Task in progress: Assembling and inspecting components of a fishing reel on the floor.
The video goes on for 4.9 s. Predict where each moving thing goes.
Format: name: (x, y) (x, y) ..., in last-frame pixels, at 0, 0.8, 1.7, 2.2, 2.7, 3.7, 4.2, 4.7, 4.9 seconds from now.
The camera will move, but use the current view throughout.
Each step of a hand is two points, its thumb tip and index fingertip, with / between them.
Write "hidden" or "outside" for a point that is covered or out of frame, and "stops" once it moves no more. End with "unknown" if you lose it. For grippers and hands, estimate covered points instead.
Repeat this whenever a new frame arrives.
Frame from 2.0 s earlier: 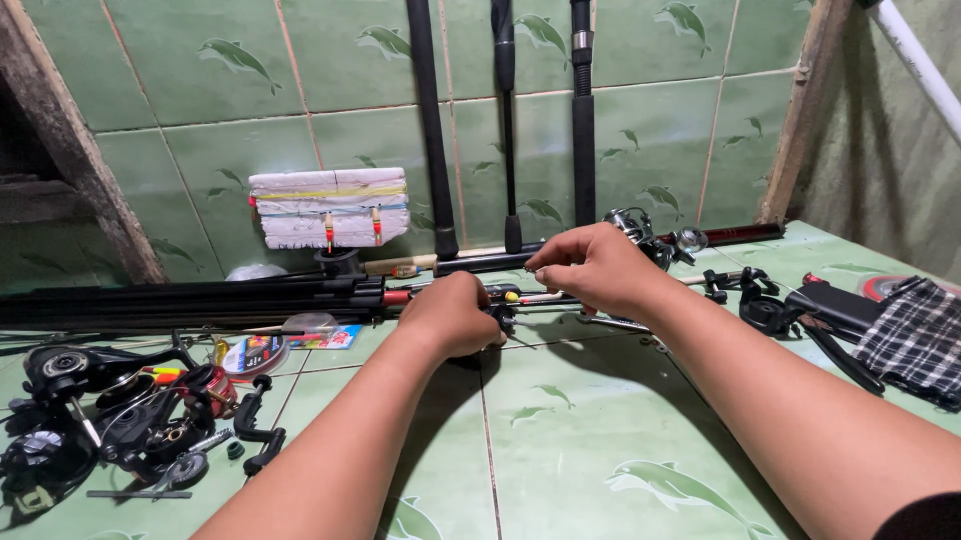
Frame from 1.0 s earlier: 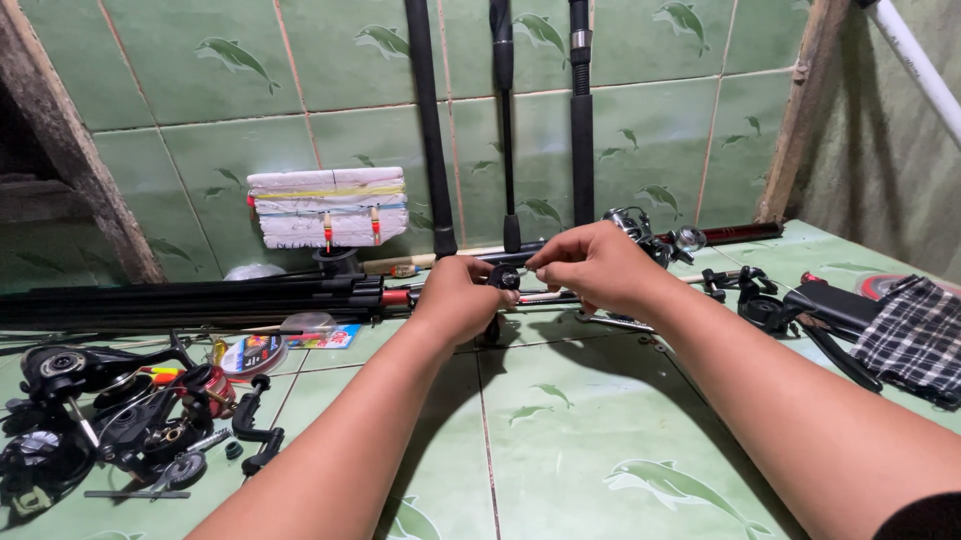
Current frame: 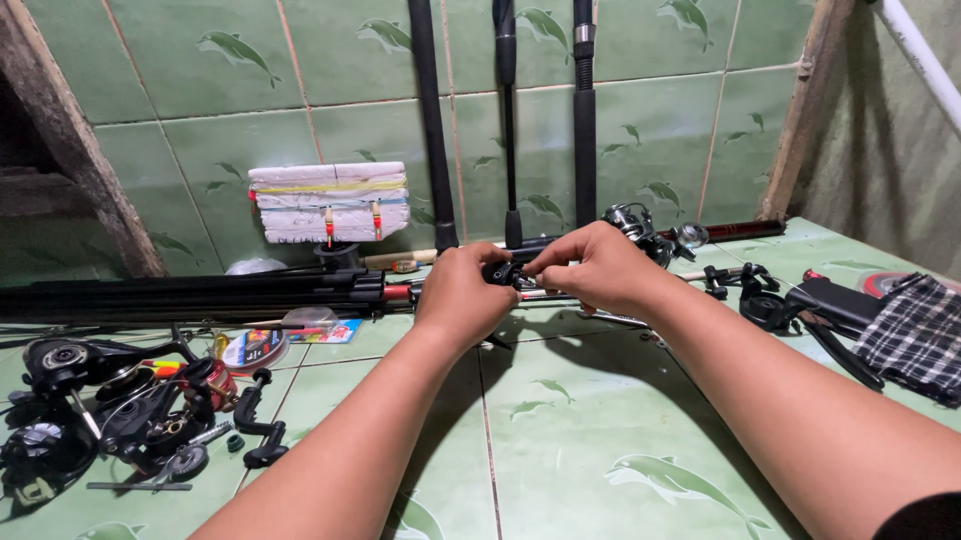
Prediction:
left hand: (506, 296)/(509, 260) (498, 286)/(503, 253) (495, 280)/(503, 245) (495, 281)/(503, 247) (502, 285)/(505, 249) (510, 287)/(507, 251) stops
right hand: (549, 281)/(532, 278) (539, 271)/(532, 272) (544, 276)/(547, 264) (542, 264)/(548, 279) (542, 264)/(543, 279) (537, 265)/(544, 289) (538, 261)/(546, 284) (540, 265)/(537, 277) (539, 273)/(536, 271)

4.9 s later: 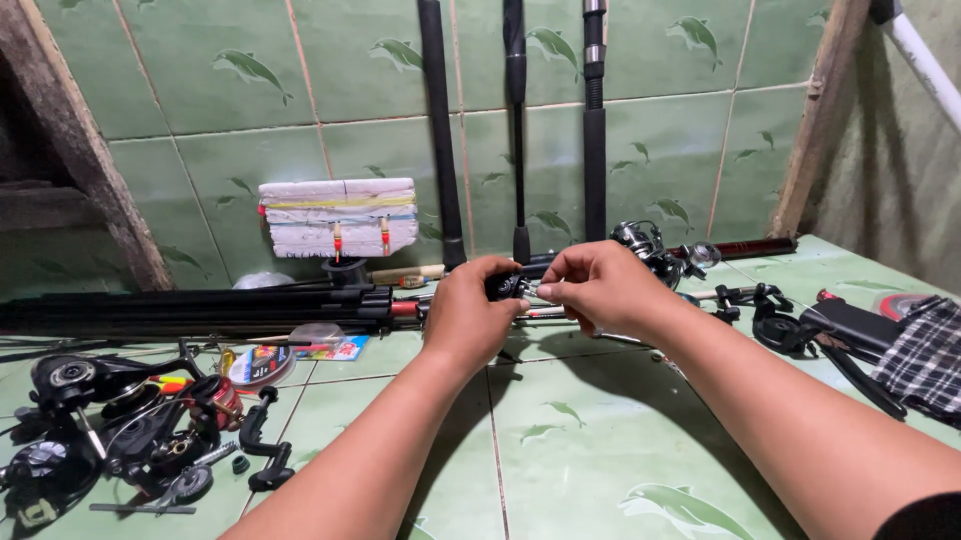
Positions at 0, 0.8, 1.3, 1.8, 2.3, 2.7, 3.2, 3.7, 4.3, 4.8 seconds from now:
black fishing reel body with crank handle: (506, 288) (495, 302) (519, 322) (525, 347) stops
thin black screwdriver with metal tip: (535, 288) (563, 319) (575, 272) (567, 262) (561, 259) (555, 279) (537, 273) (526, 271) (532, 274) (549, 267)
left hand: (524, 311)/(520, 273) (513, 298)/(491, 279) (530, 332)/(520, 297) (528, 285)/(531, 289) (534, 272)/(534, 282) (513, 265)/(517, 276) (509, 261)/(514, 270) (504, 259)/(509, 267) (506, 258)/(517, 271) (543, 362)/(513, 337)
right hand: (548, 297)/(546, 295) (570, 341)/(569, 340) (573, 297)/(572, 293) (547, 288)/(547, 273) (538, 290)/(547, 273) (549, 268)/(544, 269) (544, 271)/(538, 270) (535, 283)/(530, 270) (538, 280)/(527, 263) (553, 270)/(542, 253)

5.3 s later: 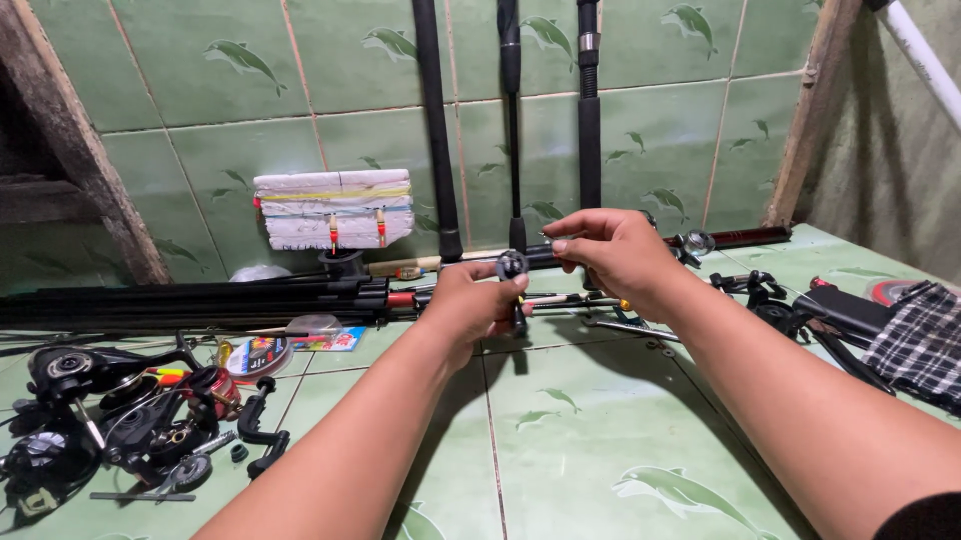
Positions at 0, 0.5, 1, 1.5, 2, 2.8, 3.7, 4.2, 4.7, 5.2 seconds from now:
black fishing reel body with crank handle: (512, 279) (508, 270) (507, 269) (504, 265) (504, 258) stops
thin black screwdriver with metal tip: (559, 246) (544, 253) (531, 260) (538, 261) (542, 261) (536, 260) (533, 254) (541, 260) stops
left hand: (527, 276)/(512, 272) (514, 274)/(494, 259) (516, 275)/(491, 255) (515, 274)/(487, 243) (515, 271)/(494, 229) (506, 269)/(486, 235) (503, 266)/(486, 228) stops
right hand: (559, 246)/(547, 229) (542, 274)/(527, 261) (543, 274)/(531, 264) (544, 276)/(534, 269) (549, 283)/(546, 269) (547, 273)/(550, 284) (541, 278)/(541, 276) (546, 280)/(552, 281) (550, 276)/(552, 290) (551, 285)/(553, 283)

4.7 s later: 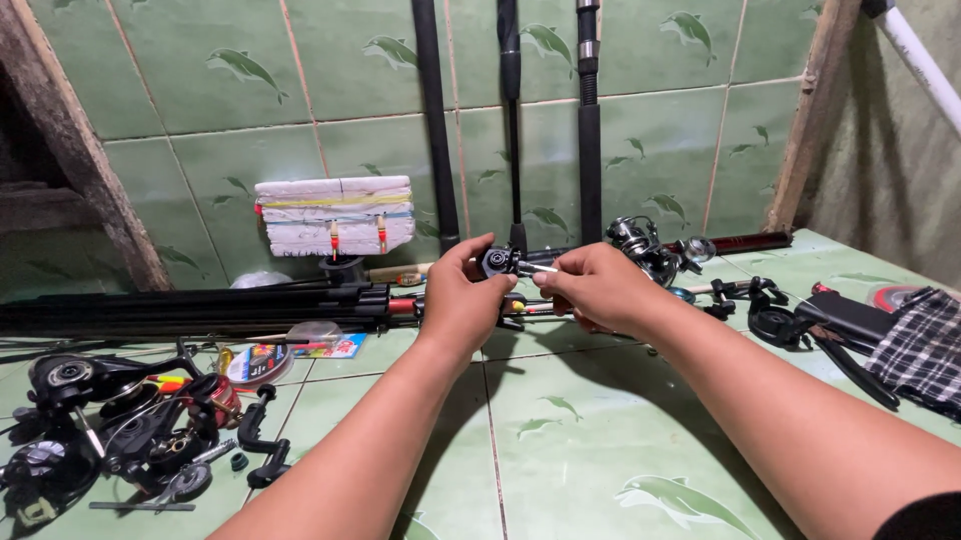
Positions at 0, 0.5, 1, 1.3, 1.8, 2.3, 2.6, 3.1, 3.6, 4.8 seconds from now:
black fishing reel body with crank handle: (500, 266) (501, 265) (501, 255) (503, 257) (490, 264) (505, 267) (509, 270) (518, 304) (537, 331) (545, 339)
thin black screwdriver with metal tip: (539, 268) (543, 271) (540, 258) (537, 265) (540, 299) (563, 364) stops
left hand: (508, 277)/(493, 238) (511, 277)/(495, 239) (508, 259)/(493, 227) (507, 263)/(498, 227) (479, 254)/(471, 245) (488, 261)/(502, 255) (493, 262)/(510, 253) (537, 307)/(522, 291) (554, 319)/(526, 305) (643, 284)/(653, 279)
right hand: (551, 285)/(553, 299) (552, 294)/(554, 292) (546, 273)/(544, 278) (547, 275)/(546, 283) (548, 301)/(542, 301) (547, 309)/(539, 305) (548, 282)/(534, 275) (604, 230)/(594, 217) (633, 217)/(626, 199) (740, 274)/(740, 269)

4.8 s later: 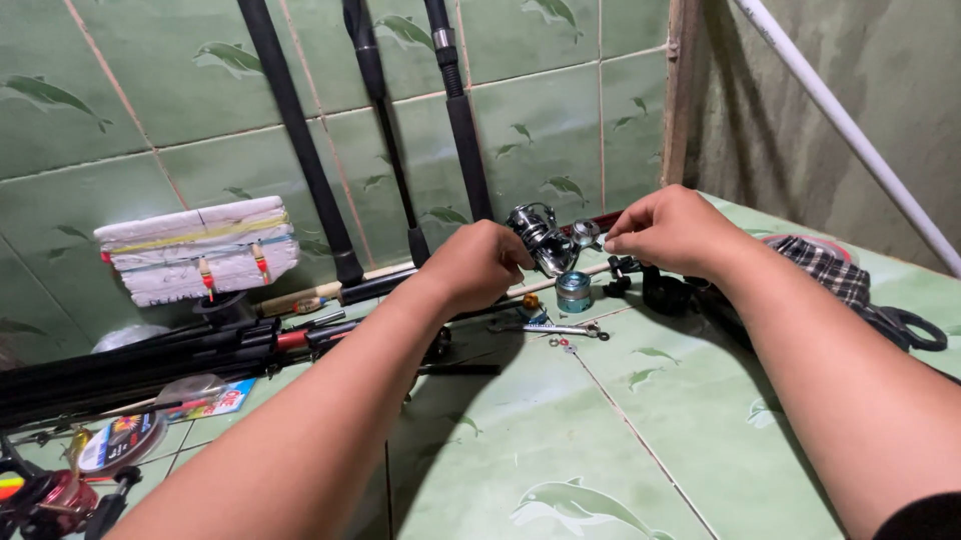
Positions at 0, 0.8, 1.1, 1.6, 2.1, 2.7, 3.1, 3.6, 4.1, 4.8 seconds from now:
black fishing reel body with crank handle: (435, 345) (435, 345) (435, 345) (435, 345) (435, 345) (435, 345) (435, 345) (435, 345) (427, 354) (417, 323)
black reel rotor with bail wire: (667, 293) (667, 293) (667, 293) (667, 293) (667, 293) (656, 290) (635, 308) stops
left hand: (519, 279)/(529, 272) (431, 305)/(443, 291) (428, 378)/(432, 338) (471, 313)/(478, 301) (601, 301)/(619, 291) (655, 299)/(633, 294) (511, 265)/(508, 264) (395, 335)/(404, 328) (420, 380)/(414, 349) (406, 339)/(409, 307)
right hand: (612, 253)/(612, 247) (571, 328)/(579, 334) (554, 355)/(569, 353) (656, 241)/(663, 247) (691, 260)/(708, 272) (699, 300)/(714, 298) (699, 286)/(712, 296) (526, 288)/(518, 285) (449, 328)/(441, 315) (436, 320)/(424, 301)

